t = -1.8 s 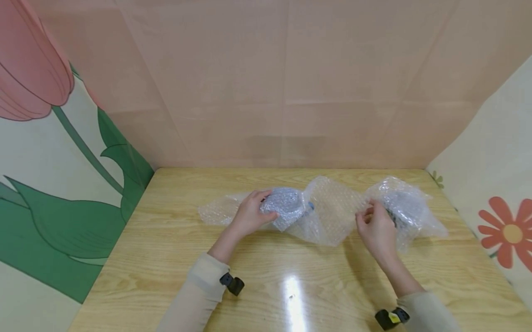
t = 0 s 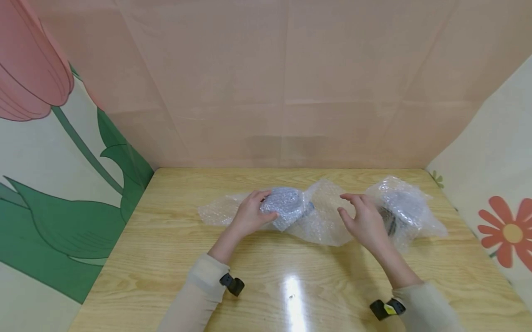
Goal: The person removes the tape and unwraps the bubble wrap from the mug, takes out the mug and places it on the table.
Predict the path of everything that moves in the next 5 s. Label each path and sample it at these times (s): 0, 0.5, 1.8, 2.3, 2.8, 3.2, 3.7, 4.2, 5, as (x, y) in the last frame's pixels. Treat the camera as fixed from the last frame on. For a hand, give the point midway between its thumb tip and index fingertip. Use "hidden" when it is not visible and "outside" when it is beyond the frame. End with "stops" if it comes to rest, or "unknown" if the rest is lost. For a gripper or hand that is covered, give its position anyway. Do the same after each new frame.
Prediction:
clear bubble wrap sheet: (301, 214) (301, 214) (301, 214) (301, 214) (292, 212) (291, 211) stops
right hand: (352, 203) (338, 203) (322, 208) (317, 211) (312, 213) stops

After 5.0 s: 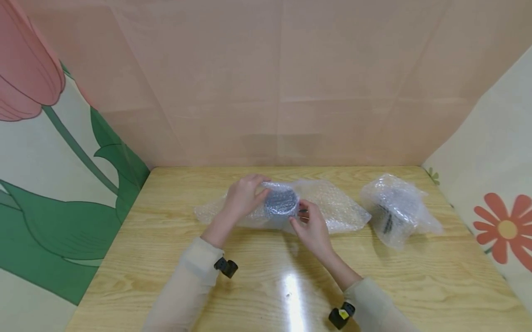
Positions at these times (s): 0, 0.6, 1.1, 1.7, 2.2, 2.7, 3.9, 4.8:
left hand: (280, 186) (276, 173) (273, 171) (276, 166) (277, 163) (276, 163) (266, 171) (268, 182)

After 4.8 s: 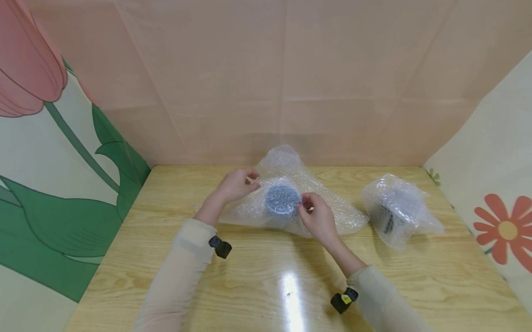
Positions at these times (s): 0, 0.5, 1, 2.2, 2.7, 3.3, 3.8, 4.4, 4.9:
clear bubble wrap sheet: (284, 202) (284, 203) (284, 207) (283, 217) (282, 224) (281, 228) stops
left hand: (269, 181) (274, 184) (280, 189) (285, 196) stops
right hand: (309, 202) (310, 208) (312, 217) (309, 235) (308, 249) (307, 269) (304, 277) (303, 277) (302, 281)

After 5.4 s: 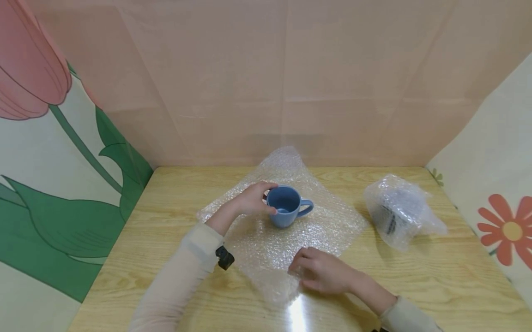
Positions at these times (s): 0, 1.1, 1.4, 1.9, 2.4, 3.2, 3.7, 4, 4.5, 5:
right hand: (305, 278) (312, 230) (315, 216) (316, 208) (316, 203) (313, 202) stops

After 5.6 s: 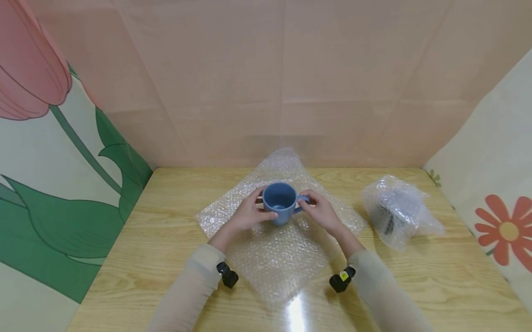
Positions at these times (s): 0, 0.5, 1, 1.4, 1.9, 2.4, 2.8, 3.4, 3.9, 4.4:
blue mug: (280, 203) (272, 199) (262, 197) (250, 197) (234, 199) (215, 203) (201, 208) (186, 216) (179, 223) (175, 226)
left hand: (285, 201) (277, 198) (266, 195) (254, 195) (238, 197) (218, 202) (204, 207) (188, 215) (180, 223) (177, 226)
right hand: (307, 200) (300, 196) (289, 193) (278, 193) (263, 195) (244, 200) (231, 204) (217, 213) (210, 221) (206, 223)

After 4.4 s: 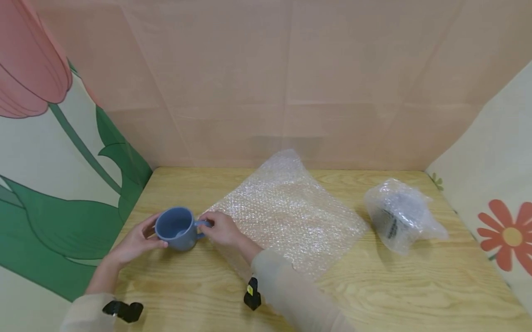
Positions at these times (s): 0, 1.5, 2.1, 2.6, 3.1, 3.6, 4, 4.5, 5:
left hand: (178, 228) (171, 220) (175, 209) (185, 200) (205, 197) (223, 198) (237, 196) (256, 193) (278, 193)
right hand: (207, 225) (207, 222) (212, 216) (226, 213) (246, 215) (266, 214) (283, 216) (306, 213) (324, 211)

